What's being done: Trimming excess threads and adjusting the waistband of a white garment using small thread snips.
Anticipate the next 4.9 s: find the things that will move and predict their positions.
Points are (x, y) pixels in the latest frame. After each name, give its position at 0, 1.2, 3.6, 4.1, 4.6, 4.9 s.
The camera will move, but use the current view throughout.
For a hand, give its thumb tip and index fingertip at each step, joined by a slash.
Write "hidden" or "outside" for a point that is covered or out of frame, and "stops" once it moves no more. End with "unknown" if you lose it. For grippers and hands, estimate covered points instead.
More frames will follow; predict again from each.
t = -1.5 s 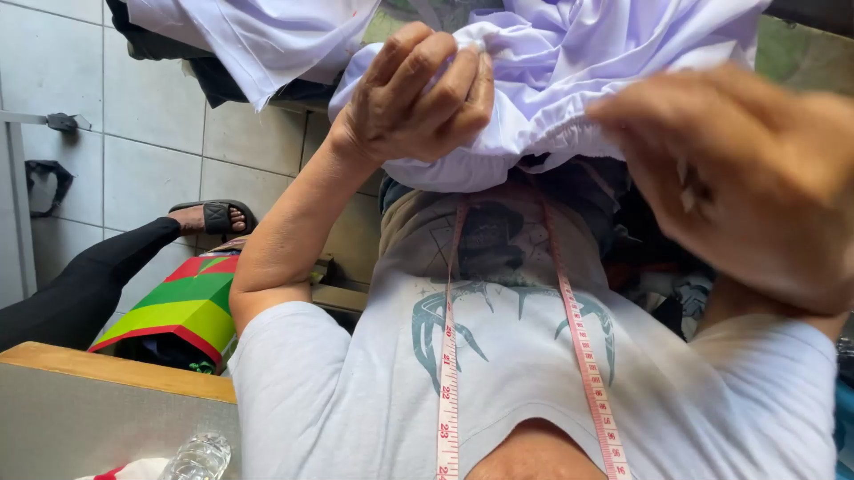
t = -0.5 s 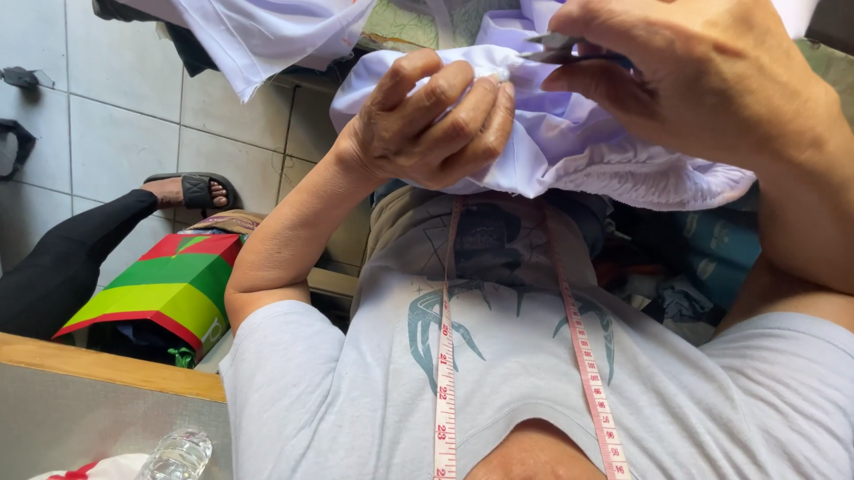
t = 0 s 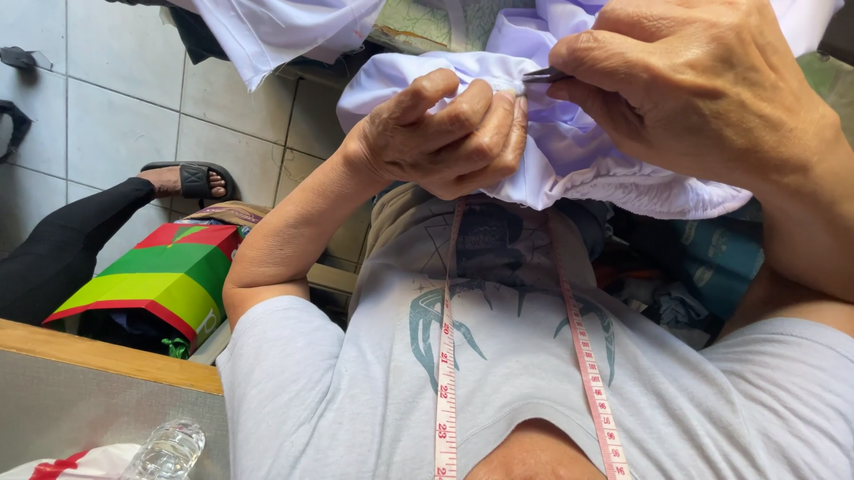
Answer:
white garment with elastic waistband: (563, 133) (565, 135) (492, 59) (493, 77) (478, 84) (468, 82)
small dark thread snips: (554, 75) (580, 76) outside outside outside outside
left hand: (509, 121)/(521, 112) (513, 101)/(522, 103) outside (465, 2)/outside (462, 13)/outside (464, 14)/outside
right hand: (549, 72)/(569, 67) (579, 58)/(564, 32) outside outside outside (499, 15)/outside

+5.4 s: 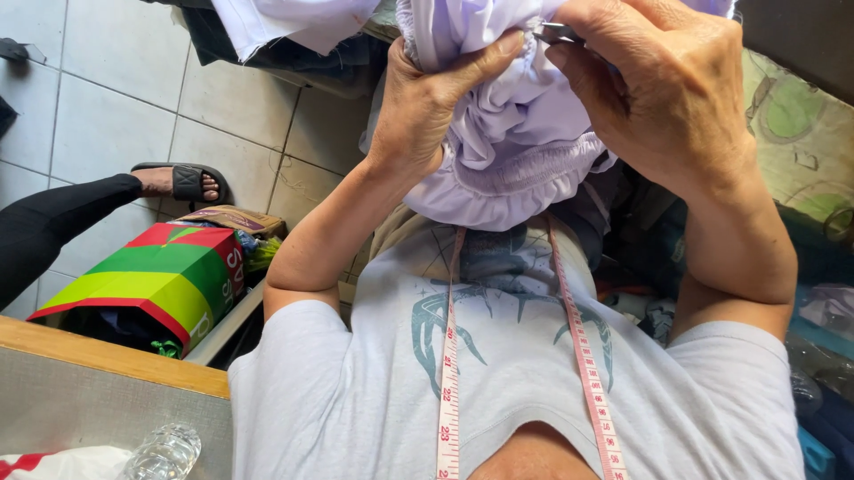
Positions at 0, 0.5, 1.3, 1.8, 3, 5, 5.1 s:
white garment with elastic waistband: (514, 109) (516, 108) (515, 113) (535, 119) (570, 78) (569, 142) (575, 146)
small dark thread snips: (563, 33) (556, 39) (618, 55) (667, 53) (697, 64) (729, 75) (684, 94)
left hand: (521, 45)/(515, 23) (524, 53)/(519, 37) (536, 57)/(534, 39) (548, 52)/(546, 35) (576, 24)/outside (602, 77)/(592, 70) (609, 78)/(593, 77)
right hand: (555, 34)/(558, 22) (553, 37)/(547, 28) (547, 68)/(584, 24) (610, 27)/(621, 45) (628, 58)/(640, 66) (652, 65)/(692, 75) (632, 103)/(678, 74)

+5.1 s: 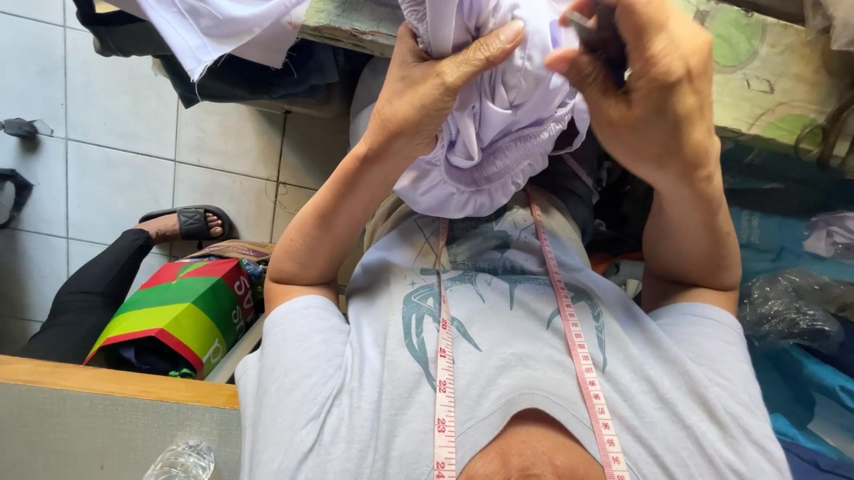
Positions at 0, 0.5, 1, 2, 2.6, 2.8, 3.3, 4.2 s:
small dark thread snips: (598, 35) (567, 34) (563, 36) (560, 37) (553, 44) (560, 53) (590, 44) (596, 62)
left hand: (518, 32)/(506, 34) (523, 35)/(516, 23) (528, 34)/(519, 22) (526, 37)/(518, 29) (529, 41)/(522, 37) (529, 41)/(523, 41) (535, 42)/(528, 46) (531, 33)/(525, 25)
right hand: (550, 53)/(591, 18) (552, 39)/(565, 12) (550, 37)/(567, 24) (549, 41)/(565, 30) (565, 34)/(565, 35) (548, 47)/(558, 44) (554, 27)/(564, 20) (545, 37)/(563, 47)

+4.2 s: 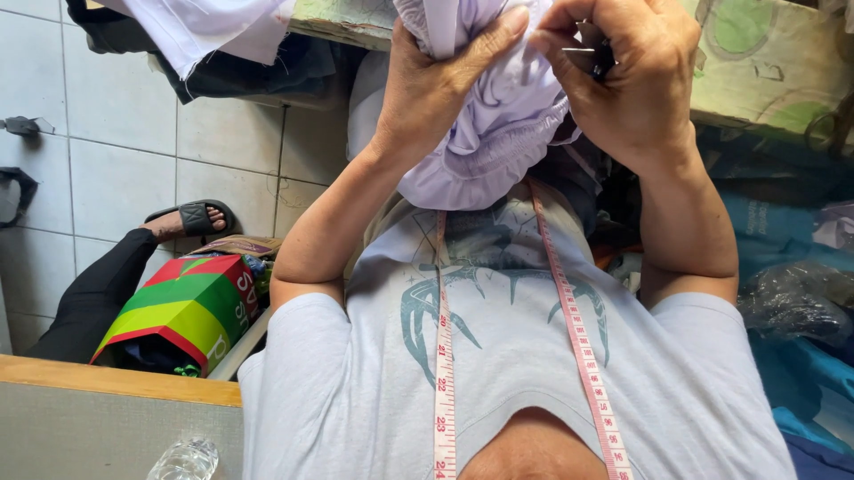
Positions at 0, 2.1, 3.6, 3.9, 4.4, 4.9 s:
white garment with elastic waistband: (504, 96) (575, 82) (523, 106) (527, 107) (532, 108) (538, 110)
small dark thread snips: (590, 51) (662, 24) (525, 57) (521, 66) (565, 55) (581, 52)
left hand: (520, 22)/(514, 14) (528, 121)/(559, 110) (466, 94)/(484, 95) (470, 96)/(487, 94) (475, 96)/(491, 95) (488, 97)/(500, 97)
right hand: (537, 25)/(556, 36) (631, 11)/(560, 36) (516, 49)/(524, 45) (511, 60)/(522, 48) (508, 69)/(532, 52) (527, 49)/(547, 62)

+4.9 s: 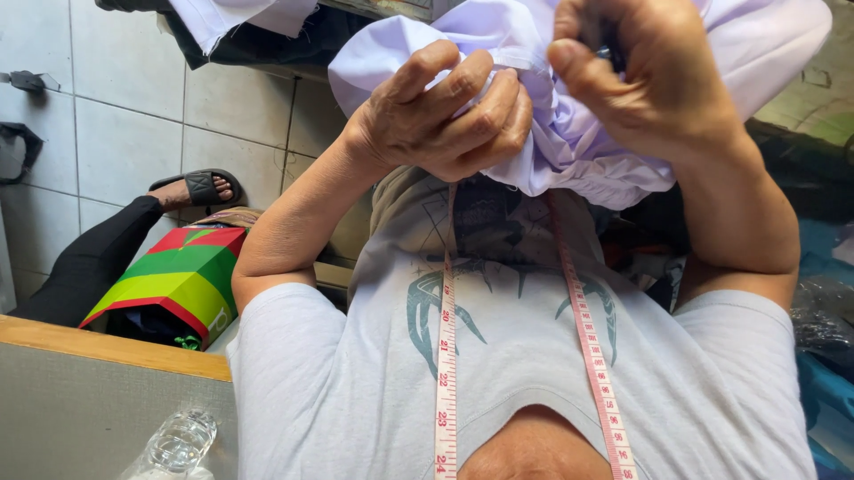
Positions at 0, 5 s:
white garment with elastic waistband: (558, 113) (485, 107)
left hand: (506, 96)/(519, 96) (453, 95)/(449, 70)
right hand: (551, 43)/(571, 59) outside

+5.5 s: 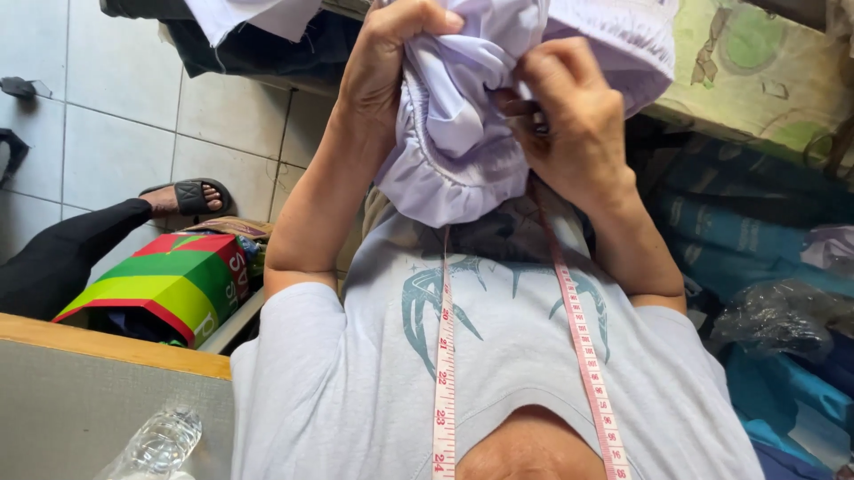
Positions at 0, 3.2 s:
left hand: (457, 22)/(428, 27) (483, 56)/(472, 11)
right hand: (508, 95)/(518, 74) outside/(605, 9)

